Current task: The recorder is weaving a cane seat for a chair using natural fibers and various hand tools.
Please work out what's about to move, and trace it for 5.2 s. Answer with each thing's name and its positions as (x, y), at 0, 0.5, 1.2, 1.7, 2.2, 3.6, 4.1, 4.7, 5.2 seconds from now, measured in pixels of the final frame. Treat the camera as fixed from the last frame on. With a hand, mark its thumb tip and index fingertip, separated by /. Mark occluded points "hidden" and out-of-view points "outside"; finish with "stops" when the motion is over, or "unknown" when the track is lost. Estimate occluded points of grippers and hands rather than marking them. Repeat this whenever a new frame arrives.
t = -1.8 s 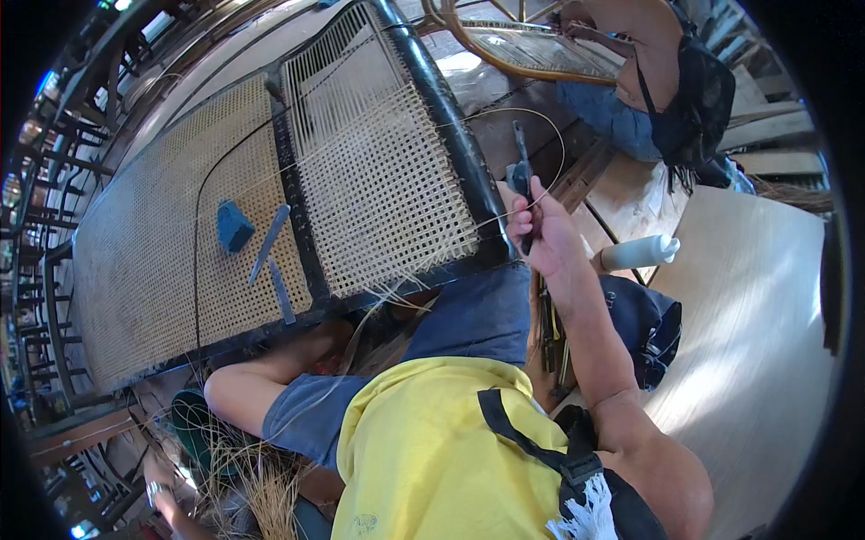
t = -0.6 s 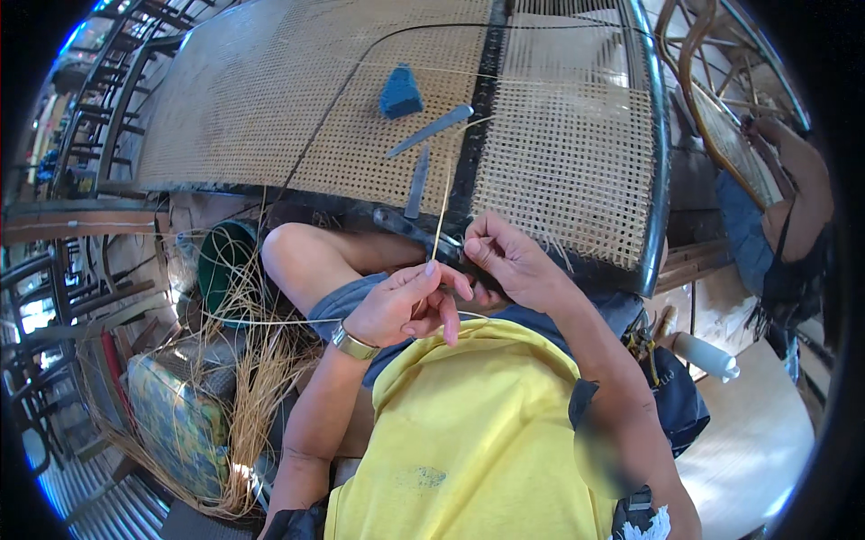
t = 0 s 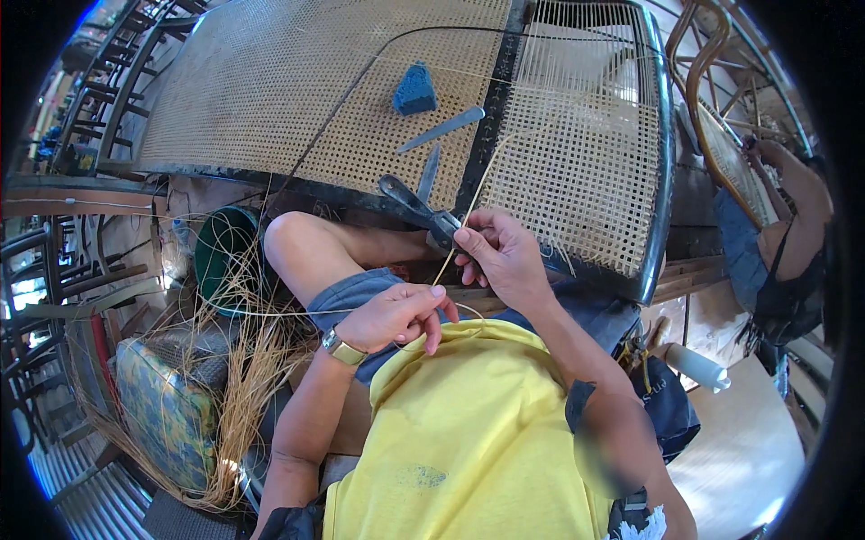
long thin cane strand: (446, 263) (462, 244) (433, 223) (390, 242) (626, 218) hidden hidden (435, 241) (486, 277)
black spokeshave: (441, 225) (442, 233) (489, 149) (474, 150) (632, 195) (674, 306) (637, 348) hidden hidden
left hand: (441, 286)/(454, 319) (451, 260)/(449, 270) (366, 297)/(361, 310) (270, 309)/(242, 265) (618, 231)/(599, 227) (187, 307)/(176, 295) (193, 245)/(205, 249) (391, 267)/(393, 270) (388, 292)/(385, 296)
right hand: (459, 230)/(465, 238) (456, 237)/(460, 250) (502, 141)/(506, 163) (491, 144)/(497, 168) (649, 199)/(639, 215) (681, 309)/(674, 313) (629, 360)/(626, 361) (623, 299)/(630, 280) (620, 264)/(620, 264)

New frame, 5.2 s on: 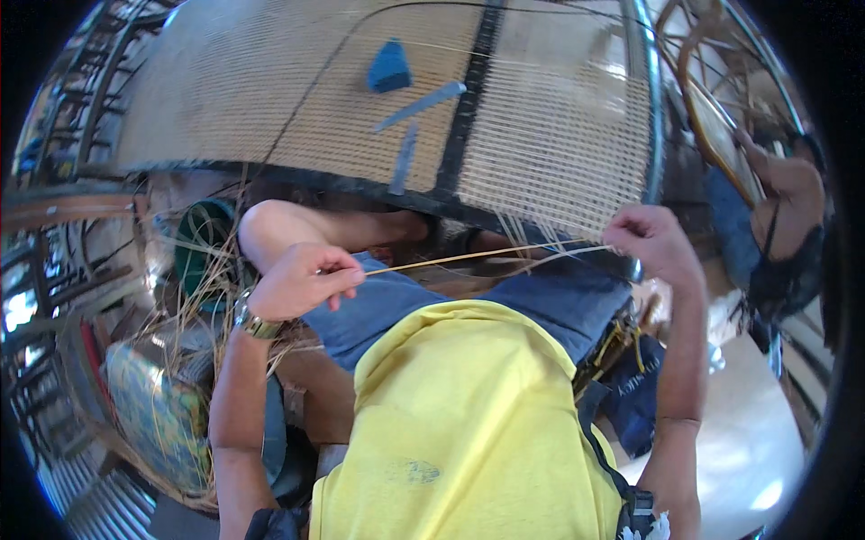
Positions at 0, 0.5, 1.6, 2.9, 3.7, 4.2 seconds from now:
long thin cane strand: (466, 256) (544, 262) (527, 257) (506, 278) stops
pliers with yellow-green handles: (622, 329) (622, 329) (622, 329) (604, 350) (573, 328) (566, 310)
left hand: (364, 277)/(362, 282) (417, 271)/(412, 274) (406, 286)/(405, 286) (371, 310)/(371, 311) (360, 311)/(361, 312) (363, 313)/(364, 313)
right hand: (608, 240)/(608, 240) (732, 283)/(736, 283) (617, 347)/(629, 340) (602, 363)/(589, 346) (567, 347)/(562, 326) (559, 329)/(555, 313)

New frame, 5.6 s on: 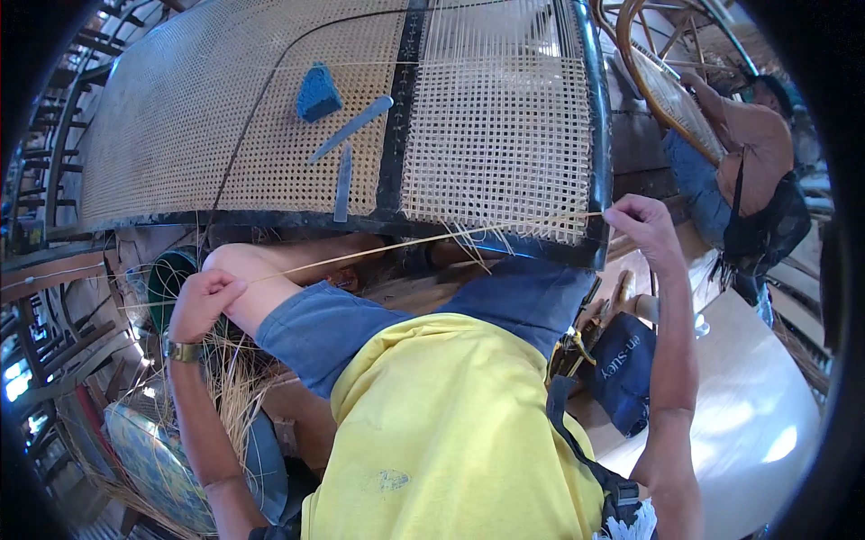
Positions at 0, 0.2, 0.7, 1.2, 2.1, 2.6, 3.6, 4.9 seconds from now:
long thin cane strand: (422, 240) (423, 254) (415, 264) (426, 262) (376, 276) (373, 270) hidden (498, 208)
left hand: (243, 289)/(242, 292) (236, 293)/(233, 301) (230, 301)/(228, 305) (217, 300)/(215, 303) (192, 325)/(188, 323) (202, 321)/(201, 320) (477, 233)/(469, 228) (329, 177)/(320, 182)
right hand: (607, 219)/(607, 222) (617, 227)/(618, 231) (614, 235)/(619, 239) (620, 237)/(625, 240) (612, 228)/(618, 233) (615, 224)/(623, 231) (515, 239)/(512, 197) (723, 209)/(730, 197)

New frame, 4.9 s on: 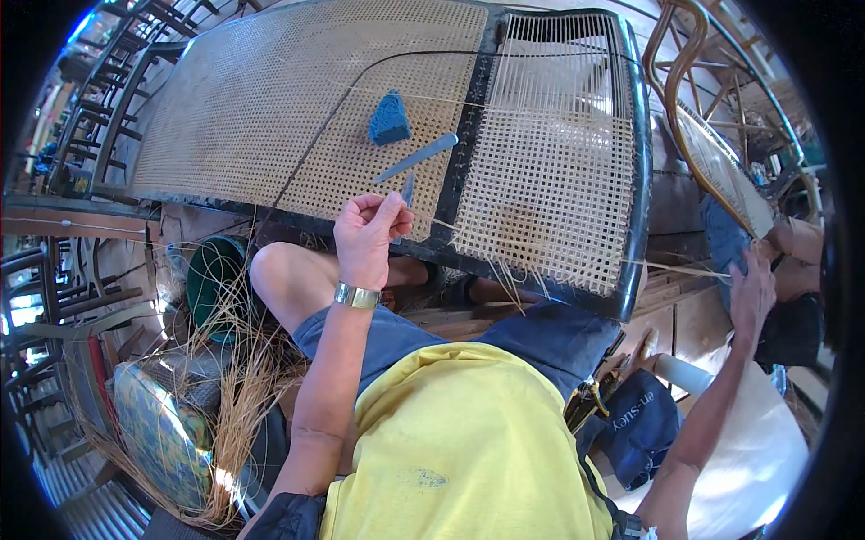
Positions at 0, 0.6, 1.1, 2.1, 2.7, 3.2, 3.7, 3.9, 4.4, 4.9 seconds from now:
long thin cane strand: (541, 247) (507, 264) (527, 261) (554, 311) (581, 286) (556, 300) (546, 311) (537, 318) (479, 280) (469, 277)
pliers with yellow-green handles: (589, 394) (589, 394) (589, 394) (590, 372) (607, 383) (596, 390) stops
left hand: (391, 195)/(382, 199) (456, 233)/(466, 230) (421, 191)/(437, 188) (546, 318)/(543, 322) (492, 210)/(504, 218) (461, 260)/(466, 262) (463, 257)/(469, 259) (465, 261)/(471, 262) (386, 250)/(393, 250) (386, 232)/(391, 231)
right hand: (745, 265)/(753, 253) (535, 279)/(531, 277) (632, 350)/(656, 336) (584, 402)/(585, 356) (593, 392)/(616, 379) (639, 367)/(629, 331) outside outside (644, 238)/(610, 243) (640, 263)/(603, 262)

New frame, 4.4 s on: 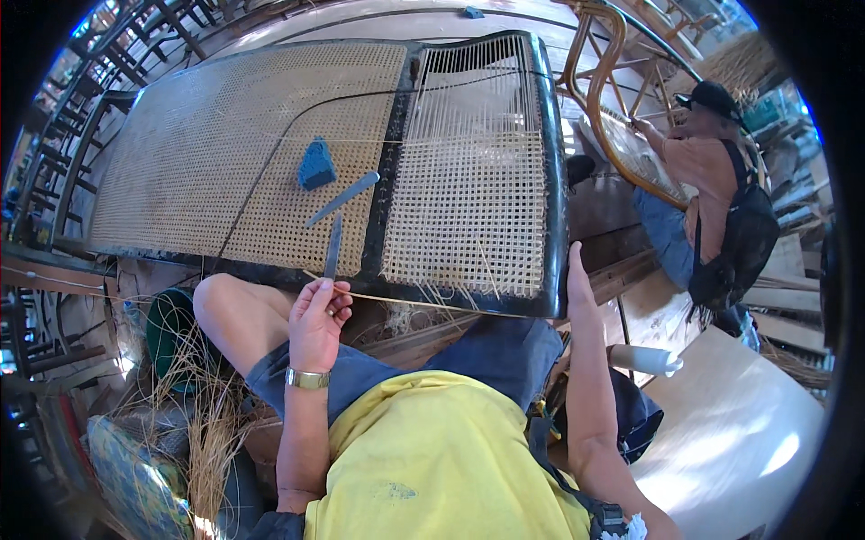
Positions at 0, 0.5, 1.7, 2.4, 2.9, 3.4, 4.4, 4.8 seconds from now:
long thin cane strand: (412, 304) (404, 303) (477, 212) (531, 215) (557, 197) (550, 170) (561, 154) (566, 174)
left hand: (325, 284)/(331, 284) (324, 269)/(329, 268) (236, 216)/(241, 215) (486, 217)/(484, 219) unknown
right hand: (574, 243)/(543, 255) (573, 267)/(537, 274) (686, 251)/(690, 250) (541, 220)/(538, 217) (568, 210)/(564, 213) (550, 160)/(548, 163) (556, 151)/(554, 157) (563, 174)/(560, 179)

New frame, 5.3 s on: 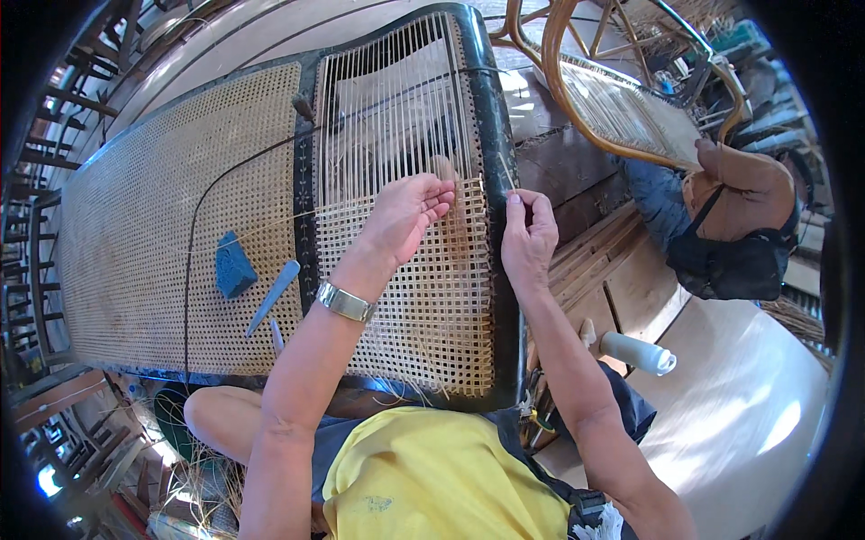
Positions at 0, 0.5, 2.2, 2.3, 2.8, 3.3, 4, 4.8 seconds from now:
long thin cane strand: (512, 186) (481, 149) (463, 154) (479, 155) (478, 158) (483, 162) (473, 162) (471, 164)
left hand: (437, 175)/(445, 180) (468, 166)/(466, 171) (458, 142)/(458, 135) (458, 142)/(455, 135) (454, 159)/(451, 159) (458, 158)/(459, 169) (448, 163)/(455, 171) (444, 155)/(447, 167)
right hand: (515, 198)/(514, 196) (503, 155)/(505, 150) (483, 154)/(486, 150) (487, 154)/(495, 153) (502, 163)/(508, 159) (508, 169)/(512, 166) (492, 169)/(497, 169) (491, 172)/(497, 171)

